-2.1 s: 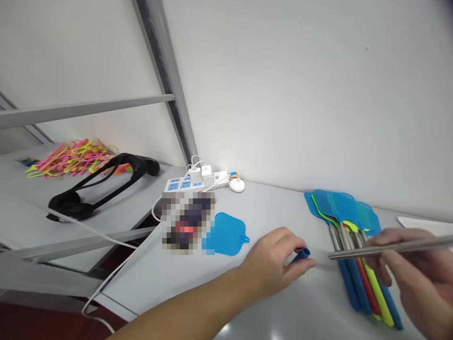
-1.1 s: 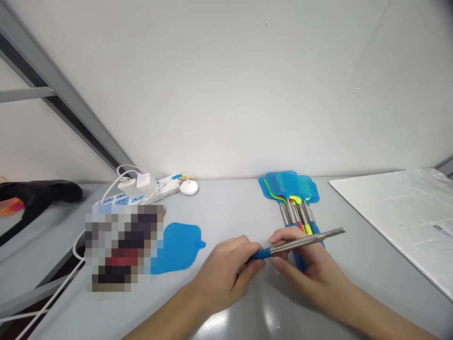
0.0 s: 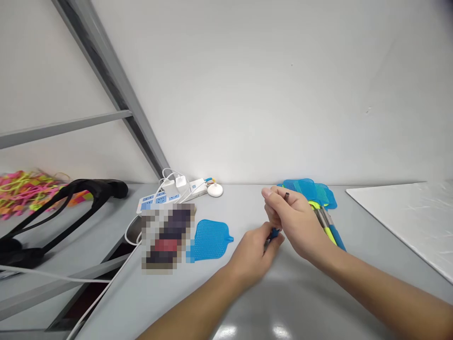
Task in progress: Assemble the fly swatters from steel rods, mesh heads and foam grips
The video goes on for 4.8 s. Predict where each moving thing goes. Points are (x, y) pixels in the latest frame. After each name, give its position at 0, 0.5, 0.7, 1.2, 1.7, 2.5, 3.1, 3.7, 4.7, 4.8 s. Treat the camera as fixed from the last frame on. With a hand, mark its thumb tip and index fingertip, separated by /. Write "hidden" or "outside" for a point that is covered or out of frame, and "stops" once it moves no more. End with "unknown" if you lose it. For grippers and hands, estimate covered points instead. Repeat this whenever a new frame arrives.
telescopic steel rod: (282, 208) (276, 200) (277, 202) (279, 207) (280, 211) (264, 212) (286, 221) (286, 234) (284, 241) (284, 241)
blue foam grip: (273, 235) (272, 233) hidden hidden hidden (269, 226) (317, 241) hidden hidden hidden
blue mesh swatter head: (210, 240) (210, 240) (210, 240) (210, 240) (210, 240) (210, 240) (210, 240) (210, 240) (227, 241) (241, 244)
left hand: (280, 236)/(283, 236) (272, 235)/(280, 240) (272, 235)/(281, 244) (272, 237)/(280, 249) (271, 239)/(278, 251) (273, 233)/(283, 233) (269, 226)/(274, 231) (276, 233)/(278, 236) (241, 241)/(241, 240) (251, 242)/(252, 240)
right hand: (263, 189)/(280, 212) (258, 189)/(272, 210) (258, 193)/(272, 213) (260, 199)/(272, 219) (259, 202)/(269, 221) (257, 223)/(256, 225) (298, 232)/(301, 248) (306, 234)/(298, 233) (299, 240)/(299, 244) (300, 239)/(300, 243)

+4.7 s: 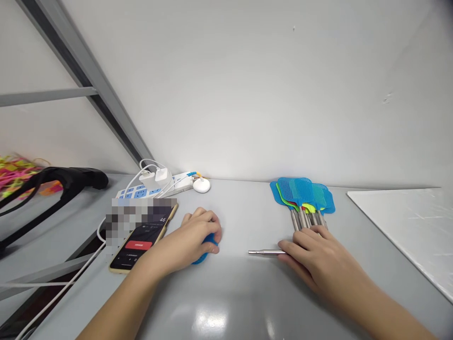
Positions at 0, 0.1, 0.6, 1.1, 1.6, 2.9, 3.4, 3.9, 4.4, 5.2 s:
telescopic steel rod: (268, 252) (268, 253) (271, 255) (271, 256) (270, 263) (281, 248) (279, 247) (278, 246) (281, 242) (277, 226)
blue mesh swatter head: (205, 246) (220, 251) (228, 260) (227, 263) (226, 264) (236, 241) (243, 235) (230, 231) (198, 237) (151, 227)
left hand: (220, 248)/(220, 247) (231, 250)/(232, 248) (252, 260)/(250, 255) (255, 264)/(253, 256) (255, 266)/(253, 261) (249, 226)/(246, 229) (262, 249)/(265, 235) (249, 237)/(251, 240) (254, 242)/(259, 240) (229, 222)/(241, 229)
right hand: (285, 254)/(285, 257) (286, 253)/(286, 256) (290, 257)/(288, 255) (290, 256)/(290, 257) (282, 264)/(289, 271) (292, 254)/(295, 260) (289, 252)/(295, 259) (296, 251)/(309, 260) (301, 245)/(306, 252) (329, 234)/(352, 243)

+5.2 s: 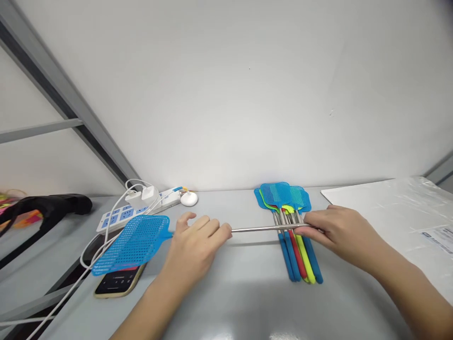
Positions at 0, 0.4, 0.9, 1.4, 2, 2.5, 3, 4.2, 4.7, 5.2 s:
telescopic steel rod: (255, 229) (243, 215) (257, 232) (252, 243) (248, 237) (232, 216) (238, 232) (238, 233) (258, 224) (292, 213)
blue foam grip: hidden hidden (343, 227) (343, 243) (346, 243) (357, 222) (352, 234) (369, 226) (392, 200) hidden
blue mesh swatter head: (136, 243) (106, 218) (113, 238) (119, 236) (107, 232) (78, 209) (63, 219) (84, 228) (109, 243) (147, 229)
left hand: (210, 230)/(223, 235) (203, 216)/(196, 221) (252, 236)/(239, 241) (258, 243)/(242, 253) (249, 234)/(231, 242) (195, 205)/(189, 219) (240, 228)/(233, 229) (240, 230)/(231, 235) (228, 224)/(216, 238) (217, 215)/(206, 232)
right hand: (298, 229)/(319, 235) (300, 219)/(315, 224) (279, 234)/(282, 233) (267, 244)/(271, 244) (266, 241)/(282, 248) (292, 221)/(302, 225) (280, 233)/(285, 234) (283, 233)/(293, 239) (295, 219)/(295, 218) (302, 215)/(308, 216)

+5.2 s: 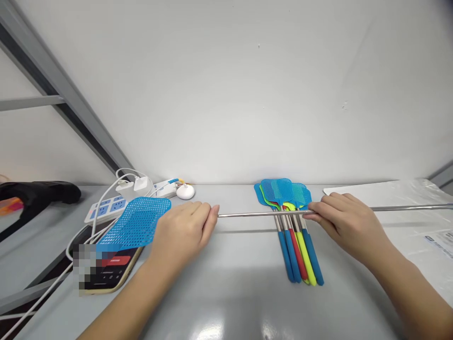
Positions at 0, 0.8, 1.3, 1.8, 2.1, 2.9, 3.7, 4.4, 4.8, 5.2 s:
telescopic steel rod: (297, 212) (307, 224) (319, 211) (330, 217) (325, 231) (329, 211) (303, 214) (308, 209) (314, 219) (294, 229)
blue foam grip: hidden hidden hidden hidden hidden hidden (400, 217) (421, 218) (429, 223) (375, 239)
blue mesh swatter head: (137, 224) (160, 233) (200, 211) (215, 221) (214, 221) (198, 203) (207, 211) (192, 205) (205, 214) (217, 219)
left hand: (215, 211)/(203, 229) (240, 232)/(232, 228) (219, 228)/(214, 189) (227, 235)/(233, 202) (226, 229)/(230, 205) (206, 196)/(205, 194) (219, 204)/(218, 202) (204, 200)/(203, 196) (219, 208)/(219, 207) (229, 214)/(229, 213)
right hand: (307, 215)/(312, 216) (299, 226)/(300, 226) (321, 209)/(327, 213) (319, 206)/(334, 218) (294, 225)/(312, 239) (314, 213)/(310, 208) (304, 219)/(305, 216) (324, 216)/(322, 213) (326, 222)/(325, 219) (291, 233)/(293, 232)

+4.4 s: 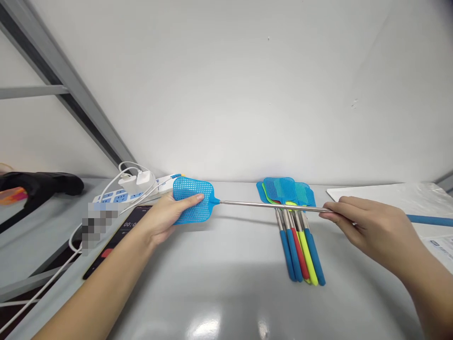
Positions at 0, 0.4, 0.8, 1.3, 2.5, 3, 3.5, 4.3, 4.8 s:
telescopic steel rod: (311, 209) (317, 218) (296, 228) (258, 212) (303, 204) (301, 218) (297, 219) hidden hidden
blue foam grip: (430, 220) (439, 226) (381, 240) (313, 223) (316, 221) hidden hidden hidden hidden
blue mesh swatter head: (194, 200) (207, 210) (219, 215) (189, 202) (282, 179) (283, 187) (284, 188) hidden hidden
left hand: (207, 196)/(205, 191) (222, 205)/(221, 203) (232, 211)/(231, 209) (202, 198)/(201, 193) (237, 222)/(240, 216) (240, 224)/(242, 223) (244, 228)/(246, 227) (246, 229)/(249, 230) (253, 244)/(259, 246)
right hand: (328, 215)/(325, 212) (330, 221)/(328, 219) (294, 231)/(296, 231) (303, 226)/(307, 229) (314, 219)/(313, 218) (306, 224)/(302, 217) (300, 228)/(295, 216) (296, 230)/(288, 222) (300, 210)/(312, 227)

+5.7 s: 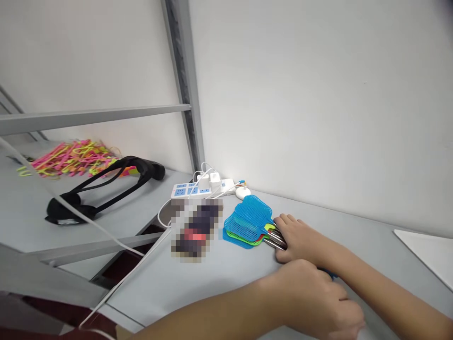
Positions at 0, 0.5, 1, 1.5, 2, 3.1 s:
bunch of colourful fly swatters: (273, 237) (269, 228) (273, 224) (279, 222) (274, 221) (271, 224)
left hand: (356, 324)/(335, 316) (332, 292)/(315, 287) (328, 284)/(318, 281) (290, 220)/(288, 211) (278, 215)/(279, 217) (326, 245)/(308, 221)
right hand: (282, 251)/(278, 237) (283, 238)/(273, 224) (326, 257)/(317, 236) (340, 268)/(329, 250) (335, 263)/(326, 237) (336, 258)/(334, 230)

